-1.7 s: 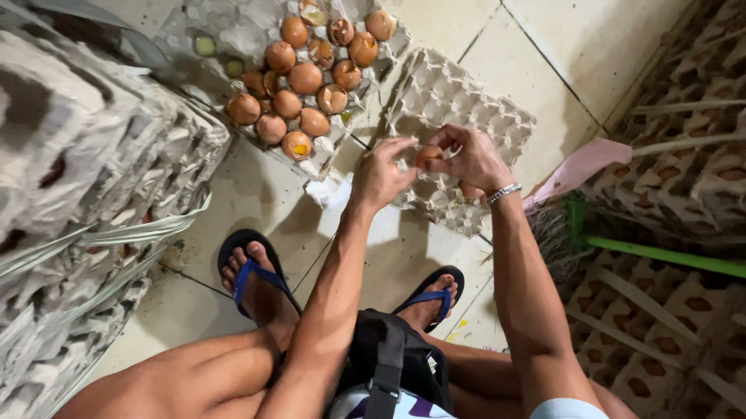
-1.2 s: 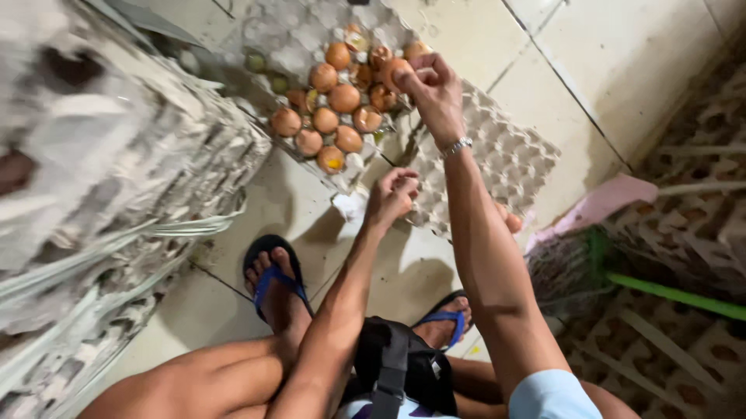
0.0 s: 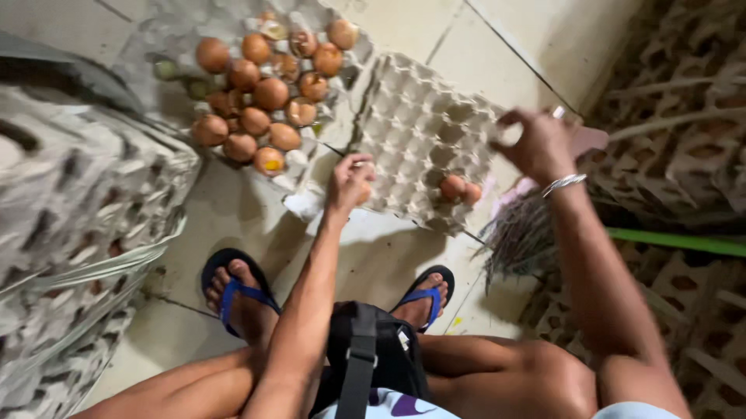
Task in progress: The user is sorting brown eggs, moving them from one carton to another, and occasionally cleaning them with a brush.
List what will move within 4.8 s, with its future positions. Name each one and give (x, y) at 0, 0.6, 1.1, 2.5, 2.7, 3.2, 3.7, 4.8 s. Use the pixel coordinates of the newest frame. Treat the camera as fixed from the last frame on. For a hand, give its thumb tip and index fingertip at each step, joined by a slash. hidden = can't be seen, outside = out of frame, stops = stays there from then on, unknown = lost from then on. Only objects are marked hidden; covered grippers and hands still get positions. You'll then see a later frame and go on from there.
broken brown egg: (450, 185) (450, 185) (453, 185) (364, 122) (272, 92) hidden hidden hidden
right hand: (485, 151)/(493, 133) (454, 204)/(466, 182) (461, 200)/(467, 183) (365, 150)/(372, 127) (277, 112)/(290, 83) (401, 120)/(401, 96) (467, 219)/(474, 187) (473, 215)/(475, 192)

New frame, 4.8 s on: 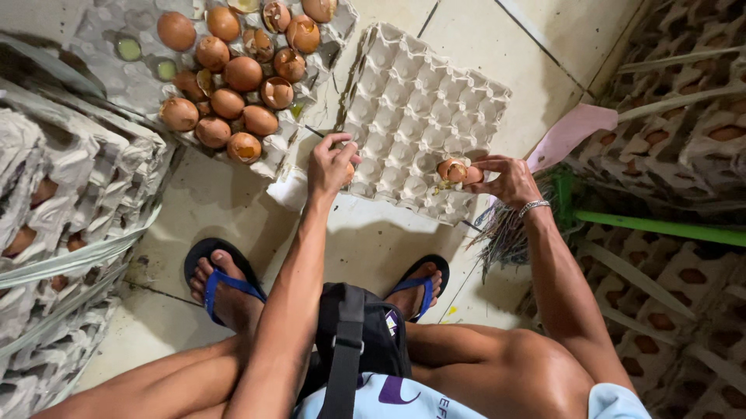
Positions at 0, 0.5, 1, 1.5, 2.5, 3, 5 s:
brown egg with dented shell: (347, 172) (346, 174) (345, 173) (337, 172) (221, 171) (246, 331) hidden
nearly empty cardboard egg tray: (423, 122) (423, 122) (423, 122) (420, 131) outside outside hidden
left hand: (358, 152)/(355, 145) (358, 153)/(354, 145) (357, 152)/(354, 142) (354, 143)/(343, 142) (191, 128)/(211, 105) (190, 296)/(236, 270) unknown
right hand: (467, 196)/(470, 172) (467, 196)/(469, 172) (470, 190)/(474, 170) (494, 166)/(496, 170) (308, 72)/(313, 81) (356, 118)/(352, 118) unknown

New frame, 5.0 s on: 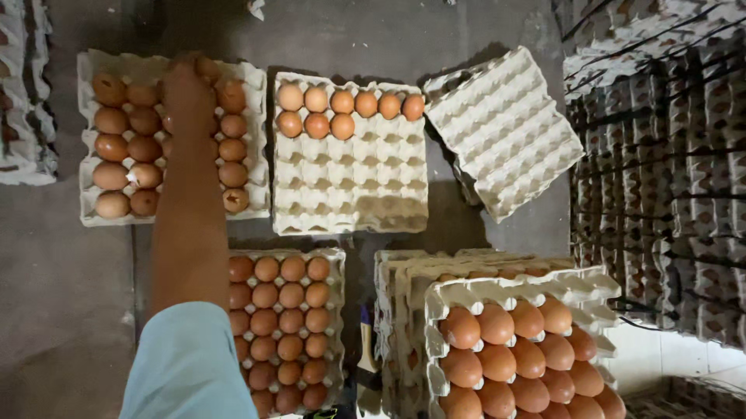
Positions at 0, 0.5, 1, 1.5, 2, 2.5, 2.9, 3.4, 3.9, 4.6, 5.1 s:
brown egg: (342, 126) (342, 131) (411, 186) (514, 267) (558, 304) (561, 311) stops
brown egg: (317, 125) (359, 158) (413, 200) (482, 255) (523, 300) (561, 343) (590, 375) stops
brown egg: (366, 104) (366, 104) (366, 104) (366, 104) (366, 104) (366, 104) (368, 111) (320, 71) (425, 160) (598, 306) (585, 297)
left hand: (204, 76)/(206, 55) (343, 138)/(347, 118) (309, 136)/(314, 113) (512, 301)/(517, 259) (610, 363)/(630, 347) (637, 390)/(656, 380) (367, 118)/(382, 98) (324, 66)/(325, 54) (330, 120)/(325, 106) (577, 322)/(606, 305) (607, 362)/(614, 354)

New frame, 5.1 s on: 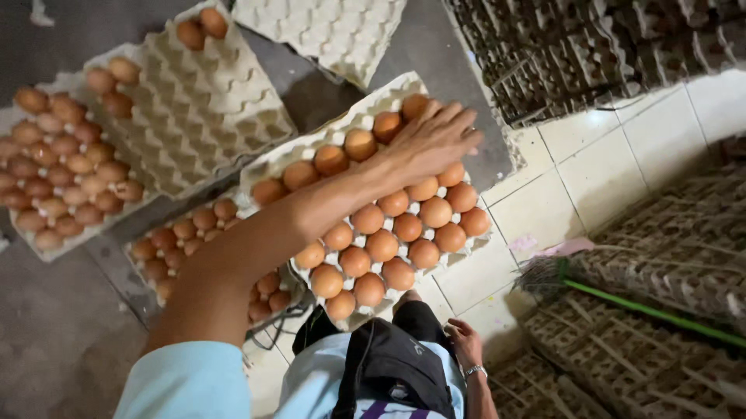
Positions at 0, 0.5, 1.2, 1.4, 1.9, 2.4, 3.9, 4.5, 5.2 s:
paintbrush with purple-tipped handle: (308, 254) (308, 254) (308, 254) (308, 254) (308, 254) (308, 254) (199, 233) (172, 253) (172, 307)
left hand: (470, 155)/(469, 145) (456, 157)/(460, 158) (291, 381)/(274, 374) (327, 367)/(308, 356) (282, 406)/(258, 394) (176, 393)/(147, 390) (189, 346)/(138, 358) (183, 346)/(136, 358) (184, 345)/(130, 360)
right hand: (449, 332)/(447, 327) (457, 330)/(457, 322) (462, 301)/(455, 286) (440, 308)/(434, 295) (331, 331)/(335, 297) (312, 310)/(314, 300) (180, 256)/(185, 246) (150, 271)/(151, 269) (150, 320)/(168, 317)

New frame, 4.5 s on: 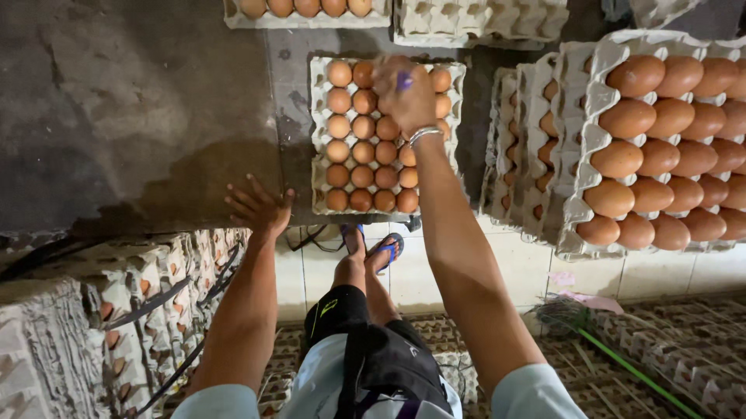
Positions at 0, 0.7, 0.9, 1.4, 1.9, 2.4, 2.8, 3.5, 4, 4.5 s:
paintbrush with purple-tipped handle: (396, 79) (358, 137) (381, 62) (378, 71) (351, 86) (397, 120) (394, 88) (471, 67) (459, 66) (440, 193)
right hand: (376, 83)/(377, 82) (340, 136)/(354, 144) (349, 74)/(366, 82) (369, 76)/(376, 83) (343, 103)/(357, 93) (374, 130)/(376, 127) (379, 113)/(380, 115) (451, 78)/(453, 84) (449, 72)/(446, 72) (431, 196)/(424, 192)

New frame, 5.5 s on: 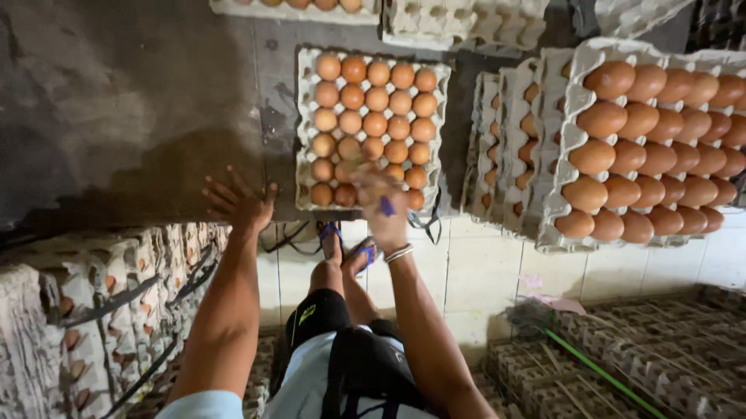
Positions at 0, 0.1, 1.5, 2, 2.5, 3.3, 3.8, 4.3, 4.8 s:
paintbrush with purple-tipped handle: (373, 186) (375, 169) (253, 158) stops
stack of empty cardboard egg trays: (21, 343) (21, 343) (21, 343) outside outside outside outside outside outside
left hand: (277, 190)/(226, 170) (276, 189)/(227, 170) (0, 335)/outside outside outside outside outside unknown
right hand: (358, 190)/(350, 185) (361, 184)/(356, 183) (89, 362)/(88, 310) outside outside outside outside outside outside

